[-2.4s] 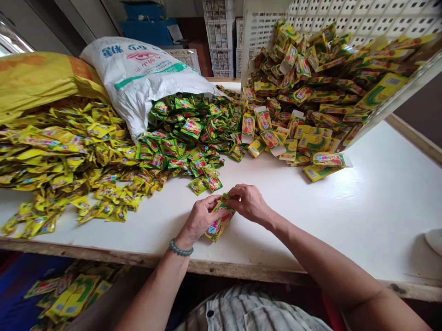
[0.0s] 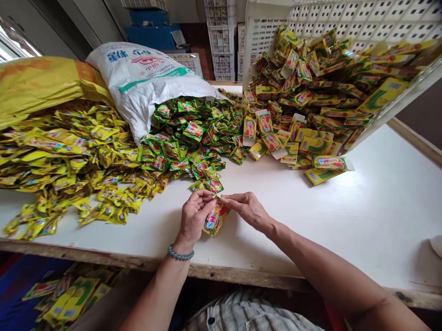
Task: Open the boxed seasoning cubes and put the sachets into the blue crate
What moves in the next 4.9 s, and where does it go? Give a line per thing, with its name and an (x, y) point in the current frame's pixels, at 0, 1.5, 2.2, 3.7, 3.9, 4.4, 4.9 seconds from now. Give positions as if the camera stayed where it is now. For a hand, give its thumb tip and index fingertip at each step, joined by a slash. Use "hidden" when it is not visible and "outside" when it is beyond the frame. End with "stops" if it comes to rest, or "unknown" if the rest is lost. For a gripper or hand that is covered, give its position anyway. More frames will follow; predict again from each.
yellow seasoning box: (258, 150) (258, 150) (258, 150) hidden (254, 160) (248, 186) (250, 183)
green sachet: hidden hidden hidden hidden (231, 165) (225, 166) (227, 176)
left hand: (217, 201)/(211, 195) (220, 202)/(221, 195) (220, 203)/(221, 197) unknown
right hand: (221, 199)/(216, 203) (223, 199)/(220, 205) (227, 204)/(219, 208) (239, 158)/(242, 152) (235, 179)/(237, 176) (229, 170)/(228, 171) unknown

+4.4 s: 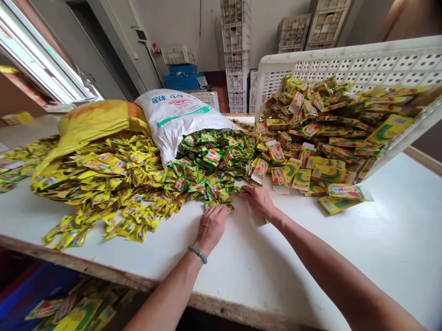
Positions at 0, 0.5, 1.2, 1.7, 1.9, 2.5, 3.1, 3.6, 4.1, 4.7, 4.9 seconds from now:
yellow seasoning box: (261, 211) (263, 208) (266, 203) (266, 203) (266, 203) (266, 203) (266, 203) (266, 203) (265, 205) (236, 240) (239, 243)
green sachet: (238, 189) (240, 199) (245, 219) (256, 213) (256, 213) (250, 220) (250, 223) (251, 221) (273, 206) (260, 209) (259, 216)
yellow sachet: hidden hidden hidden (243, 224) (244, 222) (234, 220) (236, 228) (242, 230) (246, 223) (250, 213) (250, 221)
left hand: (226, 211)/(230, 210) (217, 208)/(219, 211) (166, 208)/(170, 210) (245, 220)/(242, 218) (253, 225)/(247, 216) (241, 228)/(239, 216) (243, 224)/(240, 223) (244, 222)/(243, 219) (241, 216)/(238, 218) (249, 233)/(244, 223) (254, 239)/(248, 226)

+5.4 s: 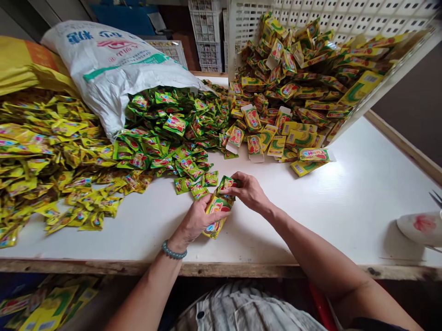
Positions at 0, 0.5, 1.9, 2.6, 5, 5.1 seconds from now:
yellow seasoning box: (217, 216) (212, 216) (204, 216) (210, 214) hidden hidden
yellow seasoning box: (314, 154) (314, 154) (314, 154) (314, 154) (309, 152) (300, 154)
yellow seasoning box: (305, 166) (305, 166) (305, 166) (305, 166) (301, 167) (295, 171)
left hand: (229, 212)/(224, 198) (226, 208)/(221, 196) (211, 196)/(206, 190) (214, 199)/(209, 191) unknown
right hand: (219, 189)/(231, 188) (218, 191)/(225, 188) (212, 197)/(216, 203) (214, 192)/(211, 195) (311, 146)/(316, 145) (299, 149)/(304, 147)

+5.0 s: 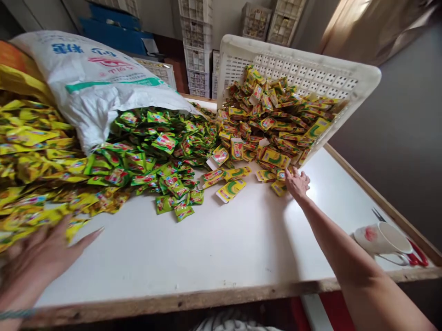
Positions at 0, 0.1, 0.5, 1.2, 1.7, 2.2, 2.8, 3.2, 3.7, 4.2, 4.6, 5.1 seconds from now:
yellow sachet: hidden (95, 225) (146, 218) (170, 229) (184, 224) (199, 221) (193, 222) (192, 225) (190, 222) (182, 224) (187, 227) (198, 213)
green sachet: hidden hidden (193, 200) (195, 221) (209, 241) (209, 241) (209, 241) (209, 241) (209, 241) (209, 241) (198, 221) (207, 217)
right hand: (286, 169)/(290, 168) (277, 171)/(281, 170) (203, 193)/(205, 175) (196, 213)/(198, 211) (193, 220)/(197, 222) (192, 226)/(198, 217) (192, 230)/(200, 214) (191, 236)/(196, 214) (192, 225)/(195, 208) (209, 247)/(213, 235) (193, 219)/(209, 214) (197, 220)/(201, 218)

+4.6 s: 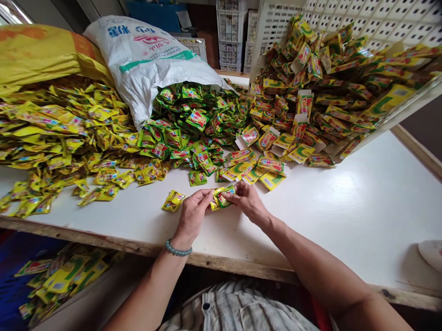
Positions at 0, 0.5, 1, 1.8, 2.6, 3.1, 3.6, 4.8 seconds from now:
yellow sachet: (216, 200) (227, 189) (244, 177) (233, 184) hidden hidden hidden hidden
green sachet: (227, 195) (235, 193) (254, 176) (244, 180) (231, 191) hidden hidden hidden
yellow seasoning box: (238, 170) (238, 170) (234, 166) (222, 206) (219, 210) (216, 211) (213, 209) (212, 207)
left hand: (218, 193)/(218, 193) (227, 197)/(223, 190) (221, 167)/(227, 164) (227, 196)/(226, 190) (228, 199)/(226, 193) (223, 196)/(220, 188) (220, 193)/(214, 186) (216, 191)/(213, 184)
right hand: (222, 192)/(237, 192) (226, 195)/(229, 194) (242, 179)/(243, 178) (237, 178)/(237, 177) (230, 190)/(235, 194) (221, 193)/(221, 184) (218, 196)/(222, 202) (222, 196)/(215, 190)

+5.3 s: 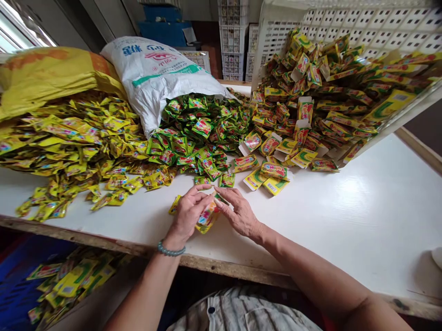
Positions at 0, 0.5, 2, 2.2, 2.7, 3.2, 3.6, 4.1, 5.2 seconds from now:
yellow sachet: hidden (216, 202) (211, 197) (216, 199) (218, 194) hidden hidden hidden hidden
green sachet: (227, 180) (224, 187) (225, 196) (223, 197) (227, 192) (279, 169) (235, 194) (244, 189) (237, 189)
yellow seasoning box: (274, 170) (274, 170) (274, 170) (274, 170) (274, 170) (262, 166) (220, 199) (219, 200) (219, 210)
yellow seasoning box: (276, 185) (276, 185) (276, 185) (276, 185) (276, 185) (265, 187) (227, 226) stops
right hand: (217, 202)/(213, 187) (228, 196)/(224, 187) (226, 194)/(231, 191) (220, 196)/(227, 192) (225, 192)/(225, 191) (273, 166)/(273, 165) (229, 195)/(233, 193) (237, 190)/(242, 191) (233, 188)/(241, 195)

